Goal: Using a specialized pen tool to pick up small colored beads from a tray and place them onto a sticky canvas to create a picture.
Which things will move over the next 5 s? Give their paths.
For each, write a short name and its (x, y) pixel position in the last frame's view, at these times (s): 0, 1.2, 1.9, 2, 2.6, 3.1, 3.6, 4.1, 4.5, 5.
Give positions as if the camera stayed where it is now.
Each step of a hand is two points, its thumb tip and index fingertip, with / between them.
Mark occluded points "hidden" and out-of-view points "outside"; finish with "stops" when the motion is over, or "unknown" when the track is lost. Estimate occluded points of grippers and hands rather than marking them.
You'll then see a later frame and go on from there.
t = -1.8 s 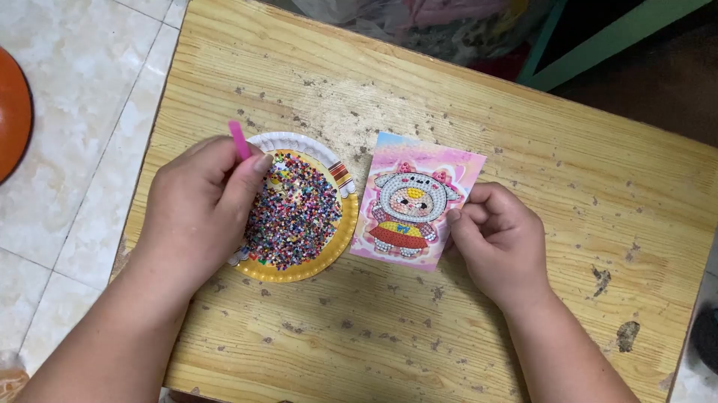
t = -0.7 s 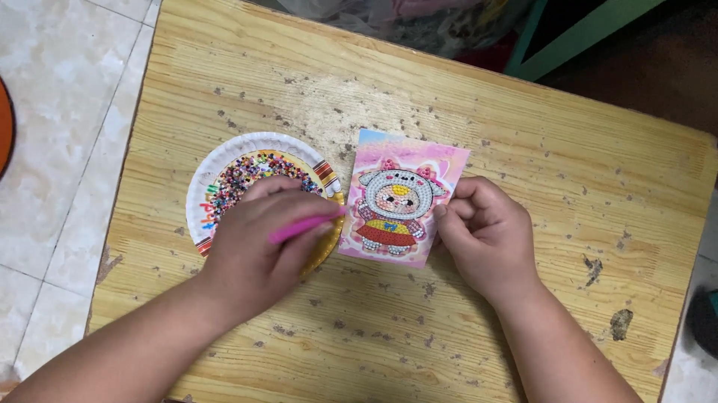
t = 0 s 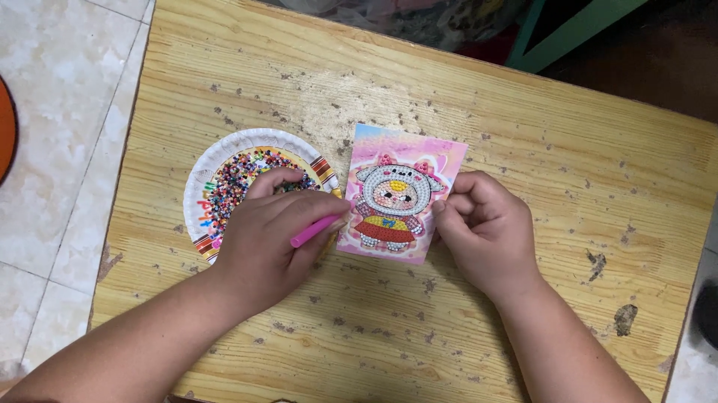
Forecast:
pink applicator pen: (321, 227) (207, 148) (231, 148) (227, 147) (229, 146) (251, 162) (264, 171) (263, 172) (235, 153) (262, 170)
left hand: (337, 222)/(346, 209) (232, 152)/(239, 167) (255, 157)/(255, 167) (250, 154)/(254, 163) (249, 154)/(260, 160) (274, 172)/(278, 178) (284, 181)/(285, 183) (282, 185)/(291, 194) (255, 158)/(270, 166) (281, 179)/(288, 183)

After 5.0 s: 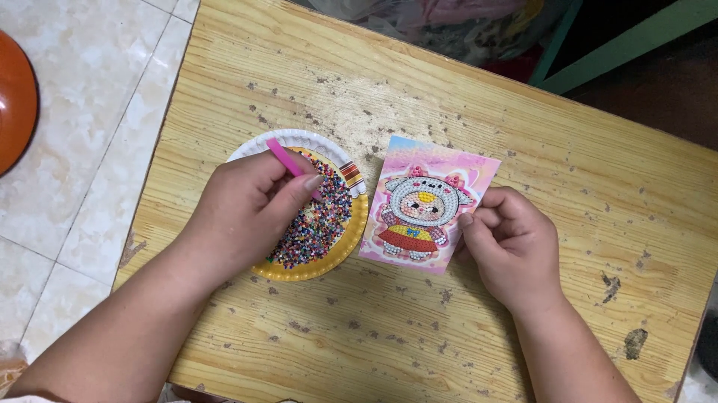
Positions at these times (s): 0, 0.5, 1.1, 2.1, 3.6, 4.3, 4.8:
pink applicator pen: (295, 169) (279, 161) (288, 170) (293, 175) (342, 224) (347, 222) (329, 212)
left hand: (314, 179)/(319, 184) (300, 169)/(300, 190) (306, 179)/(301, 198) (312, 184)/(282, 214) (366, 228)/(375, 208) (366, 226)/(376, 205) (354, 219)/(364, 207)

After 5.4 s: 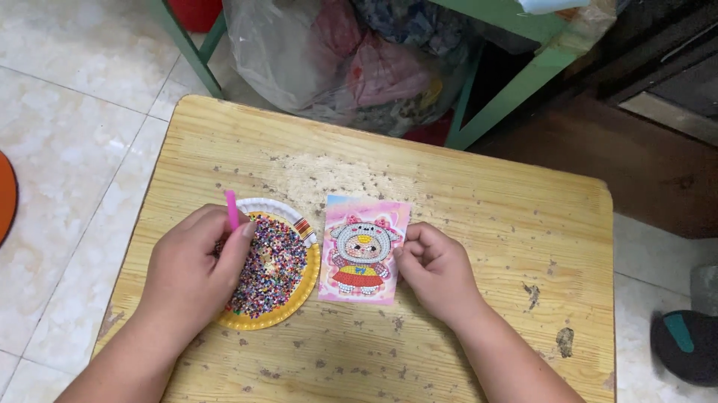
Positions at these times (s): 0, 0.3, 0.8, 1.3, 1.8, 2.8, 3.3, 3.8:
pink applicator pen: (234, 218) (245, 227) (258, 233) (220, 206) (218, 207) (213, 200) (200, 206) (187, 205)
pink cartoon bead picture card: (362, 250) (363, 249) (369, 247) (370, 245) (374, 244) stops
left hand: (246, 228)/(246, 239) (253, 237)/(248, 230) (263, 242)/(254, 249) (236, 216)/(237, 232) (235, 206)/(242, 224) (231, 202)/(241, 209) (240, 229)/(240, 213) (205, 196)/(220, 212)
right hand: (397, 249)/(392, 248) (397, 249)/(392, 249) (401, 249)/(396, 243) (404, 249)/(401, 241) (407, 249)/(405, 242) (409, 250)/(408, 241) stops

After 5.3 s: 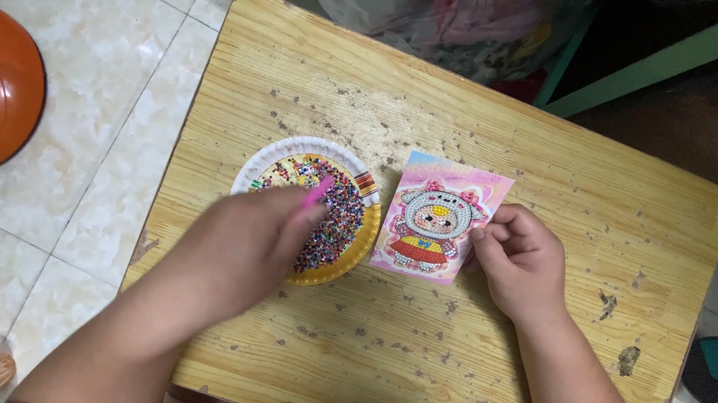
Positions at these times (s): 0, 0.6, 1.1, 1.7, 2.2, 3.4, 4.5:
pink applicator pen: (314, 196) (281, 160) (246, 158) (252, 136) (264, 159) (279, 166) (285, 172)
paper plate of colored beads: (306, 210) (306, 210) (306, 210) (305, 212) (321, 161) (335, 170) (335, 170)
left hand: (320, 211)/(290, 244) (287, 177)/(273, 209) (253, 177)/(281, 174) (253, 147)/(262, 150) (250, 170)/(245, 120) (296, 175)/(295, 191) (303, 180)/(299, 193)

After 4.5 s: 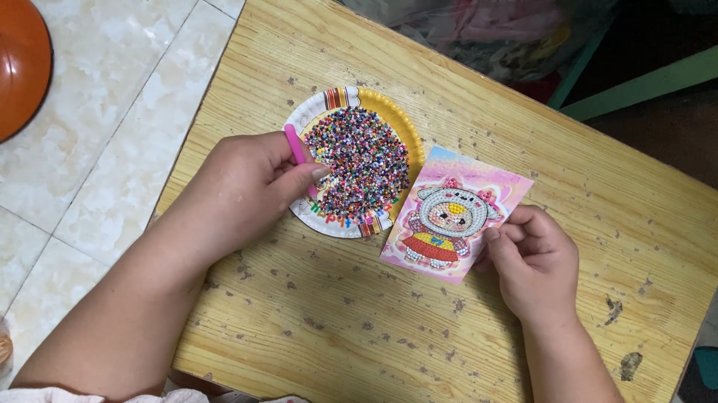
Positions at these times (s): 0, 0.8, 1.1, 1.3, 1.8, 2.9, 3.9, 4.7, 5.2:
pink applicator pen: (302, 161) (301, 157) (298, 152) (281, 127) (328, 167) (290, 131) (305, 140) (292, 134) (339, 181)
left hand: (320, 171)/(314, 183) (322, 167)/(318, 180) (316, 160)/(313, 169) (300, 138)/(302, 143) (339, 184)/(353, 187) (303, 132)/(321, 144) (322, 145)/(326, 159) (302, 124)/(329, 131) (343, 200)/(327, 230)

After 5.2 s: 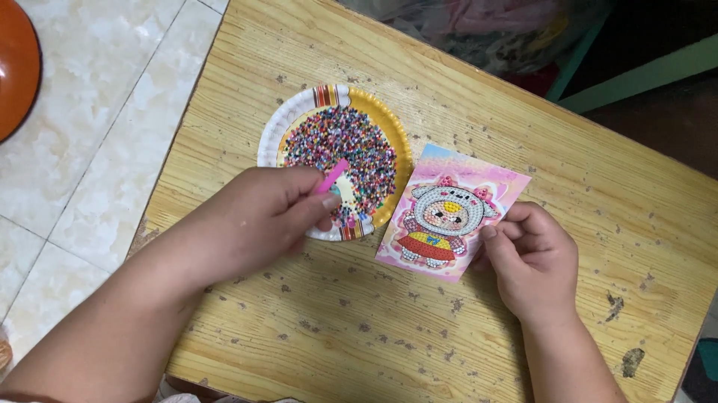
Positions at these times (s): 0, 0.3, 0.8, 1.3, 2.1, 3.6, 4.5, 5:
pink applicator pen: (330, 181) (308, 151) (351, 187) (336, 185) (340, 193) (344, 196) stops
paper plate of colored beads: (334, 162) (335, 172) (336, 181) stops
left hand: (335, 200)/(319, 232) (319, 170)/(330, 192) (364, 212)/(345, 239) (334, 205)/(326, 234) (362, 212)/(360, 208) (360, 212)/(358, 208) (360, 212)/(357, 212) (362, 214)/(358, 214)

